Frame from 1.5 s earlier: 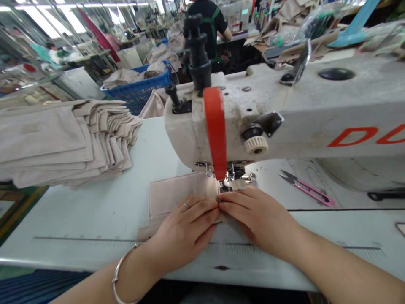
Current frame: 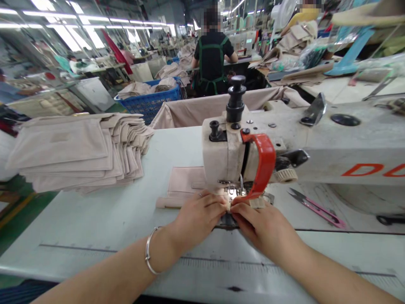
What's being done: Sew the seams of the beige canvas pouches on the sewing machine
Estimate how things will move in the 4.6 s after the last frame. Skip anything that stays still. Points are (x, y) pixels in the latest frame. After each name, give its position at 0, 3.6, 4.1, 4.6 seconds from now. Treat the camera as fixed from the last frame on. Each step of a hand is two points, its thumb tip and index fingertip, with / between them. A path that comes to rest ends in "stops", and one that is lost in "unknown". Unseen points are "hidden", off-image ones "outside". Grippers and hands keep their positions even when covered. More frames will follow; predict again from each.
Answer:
beige canvas pouch: (193, 186) (50, 140) stops
beige canvas pouch: hidden hidden (151, 207) (170, 298)

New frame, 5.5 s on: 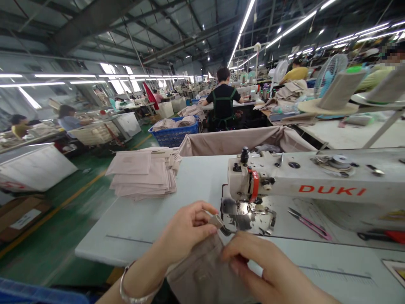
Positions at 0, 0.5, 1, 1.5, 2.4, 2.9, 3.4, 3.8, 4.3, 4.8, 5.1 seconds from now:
beige canvas pouch: (201, 272) (206, 216) (212, 213) (214, 217) (216, 216) (216, 216) (214, 207) stops
left hand: (218, 230)/(219, 218) (231, 199)/(232, 197) (235, 216)/(239, 209) (238, 219)/(243, 212) (238, 241)/(244, 220) (237, 228)/(247, 220) (238, 225)/(244, 219) (238, 228)/(245, 227) (239, 228)/(244, 228) (239, 227)/(244, 223) (239, 225)/(243, 222)
right hand: (241, 261)/(227, 262) (235, 224)/(228, 222) (243, 227)/(235, 219) (247, 229)/(238, 223) (273, 230)/(253, 221) (252, 244)/(243, 240) (251, 240)/(241, 234) (255, 236)/(247, 236) (254, 237)/(245, 233) (254, 238)/(243, 230) (254, 239)/(243, 229)

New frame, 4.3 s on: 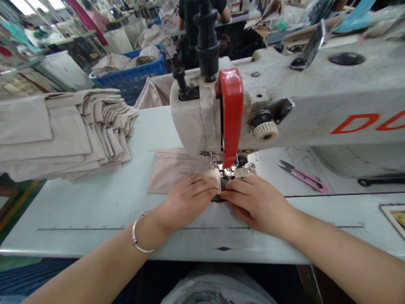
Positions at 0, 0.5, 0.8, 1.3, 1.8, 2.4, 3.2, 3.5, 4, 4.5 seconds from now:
beige canvas pouch: (182, 173) (183, 173) (181, 171) (182, 168) (181, 167) (179, 156) (178, 161) (177, 161) (177, 160) (174, 176)
left hand: (214, 196)/(220, 195) (214, 193)/(221, 188) (214, 192)/(220, 187) (215, 189)/(221, 188) (214, 187)/(219, 185) (212, 170)/(216, 169) (210, 169)/(215, 166) (210, 168)/(216, 166) (210, 168)/(215, 167) (205, 177)/(217, 172)
right hand: (232, 203)/(221, 199) (233, 204)/(219, 196) (232, 204)/(219, 195) (232, 202)/(219, 192) (235, 202)/(219, 189) (229, 194)/(220, 177) (236, 181)/(233, 179) (248, 156)/(250, 157) (246, 158)/(244, 156) (250, 170)/(246, 164)

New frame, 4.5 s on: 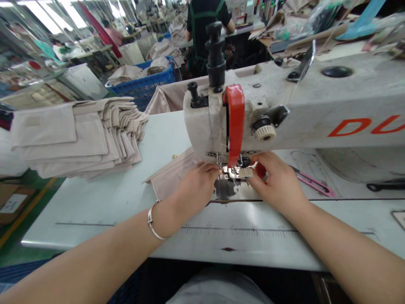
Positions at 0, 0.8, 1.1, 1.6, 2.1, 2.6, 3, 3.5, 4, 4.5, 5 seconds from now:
beige canvas pouch: (180, 177) (197, 212) (196, 213) (205, 211) (205, 208) (196, 211) (199, 211) (201, 208) (202, 199) stops
left hand: (210, 179)/(222, 174) (212, 177)/(217, 181) (209, 179)/(216, 183) (208, 189)/(209, 176) (186, 188)/(202, 197) (202, 250)/(216, 210) (190, 224)/(205, 203) (205, 240)/(231, 217) (218, 235)/(230, 219) (218, 243)/(228, 241) (220, 244)/(228, 243)
right hand: (254, 172)/(250, 166) (231, 203)/(215, 191) (232, 204)/(220, 198) (236, 203)/(223, 195) (231, 196)/(221, 190) (226, 262)/(220, 255) (218, 256)/(209, 233) (233, 259)/(221, 249) (239, 257)/(224, 246) (247, 265)/(231, 252) (249, 261)/(228, 245)

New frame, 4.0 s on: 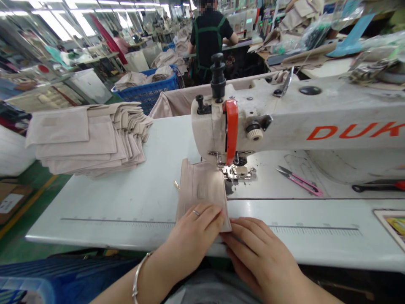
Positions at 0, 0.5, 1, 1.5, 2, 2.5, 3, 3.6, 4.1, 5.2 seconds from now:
beige canvas pouch: (202, 197) (202, 197) (202, 196) (200, 184) (199, 167) (198, 151) (198, 150) (191, 196) (191, 194) (191, 168)
left hand: (216, 230)/(228, 215) (217, 237)/(226, 235) (218, 238)/(226, 237) (216, 216)/(222, 217) (217, 192)/(222, 192) (217, 171)/(220, 174) (217, 171)/(219, 171) (220, 212)/(223, 193) (223, 215)/(228, 202) (216, 188)/(218, 182)
right hand: (236, 249)/(222, 239) (243, 257)/(229, 245) (245, 253)/(226, 238) (233, 234)/(220, 221) (230, 210)/(223, 206) (229, 197)/(223, 187) (228, 195)/(222, 187) (234, 199)/(223, 195) (234, 199)/(223, 193) (240, 180)/(247, 187)

